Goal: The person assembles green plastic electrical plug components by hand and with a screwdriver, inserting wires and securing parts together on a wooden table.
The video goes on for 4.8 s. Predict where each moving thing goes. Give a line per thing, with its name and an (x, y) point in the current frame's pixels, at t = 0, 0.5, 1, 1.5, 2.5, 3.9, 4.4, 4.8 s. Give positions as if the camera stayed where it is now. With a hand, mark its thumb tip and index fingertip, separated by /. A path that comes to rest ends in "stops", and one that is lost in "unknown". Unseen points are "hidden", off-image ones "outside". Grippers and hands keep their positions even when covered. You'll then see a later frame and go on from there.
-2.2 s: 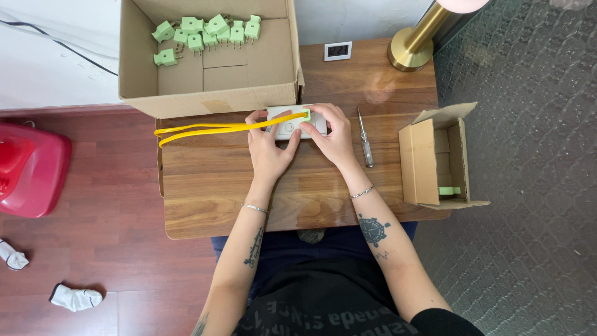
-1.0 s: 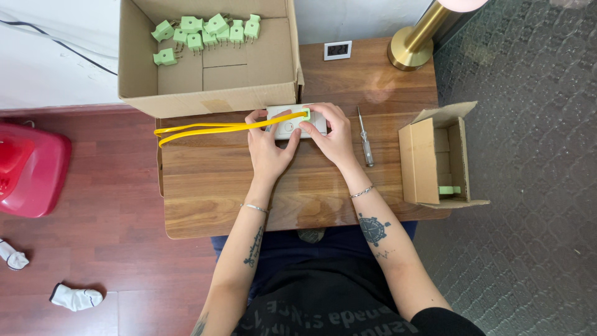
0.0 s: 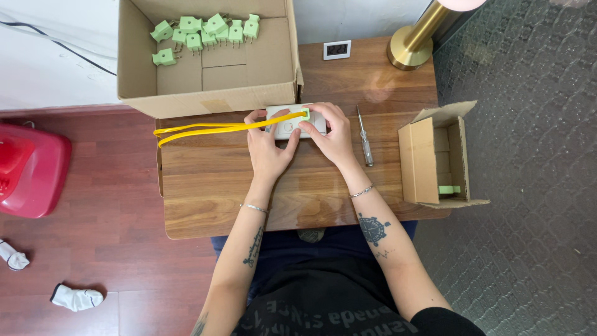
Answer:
left hand: (301, 130)/(289, 111) (299, 130)/(287, 114) (299, 131)/(289, 117) (298, 130)/(288, 117) (298, 130)/(288, 118) (290, 123)/(275, 108) stops

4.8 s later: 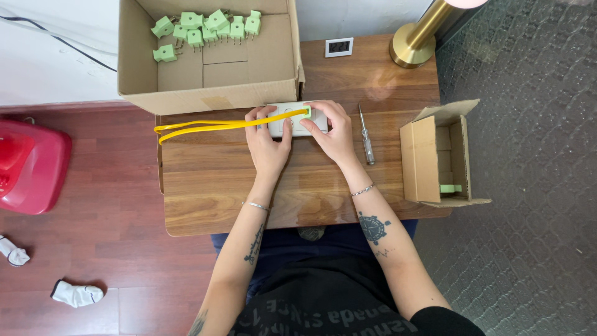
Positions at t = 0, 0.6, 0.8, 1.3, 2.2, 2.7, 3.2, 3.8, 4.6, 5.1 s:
left hand: (288, 120)/(275, 108) (287, 120)/(275, 107) (288, 121)/(275, 107) (289, 121)/(274, 107) (294, 121)/(283, 107) (301, 128)/(285, 107) stops

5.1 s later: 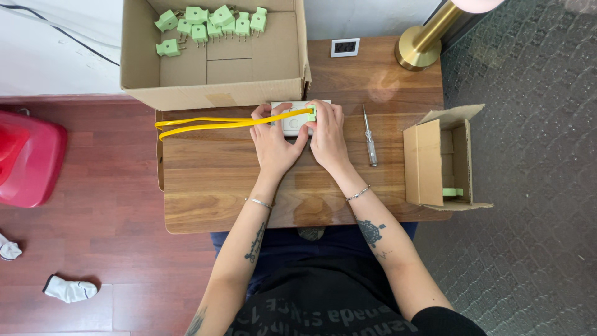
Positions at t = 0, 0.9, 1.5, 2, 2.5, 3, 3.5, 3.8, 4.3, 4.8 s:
green plug with yellow cable: (312, 113) (313, 115) (330, 124) (332, 167) (334, 163) stops
clear-handled screwdriver: (369, 140) (369, 140) (369, 140) (369, 140) (369, 140) (370, 140) (371, 142) (366, 153) (353, 151) (348, 149)
left hand: (308, 128)/(290, 105) (307, 129)/(289, 106) (313, 151)/(315, 148) (326, 171)/(329, 161) (329, 171)/(328, 159) stops
right hand: (307, 121)/(308, 106) (309, 122)/(310, 104) (323, 133)/(329, 114) (328, 173)/(333, 161) (355, 160)/(360, 150) (362, 151)/(378, 152) (371, 145)/(381, 144) (363, 149)/(373, 146) (345, 148)/(357, 144) (338, 149)/(348, 144)

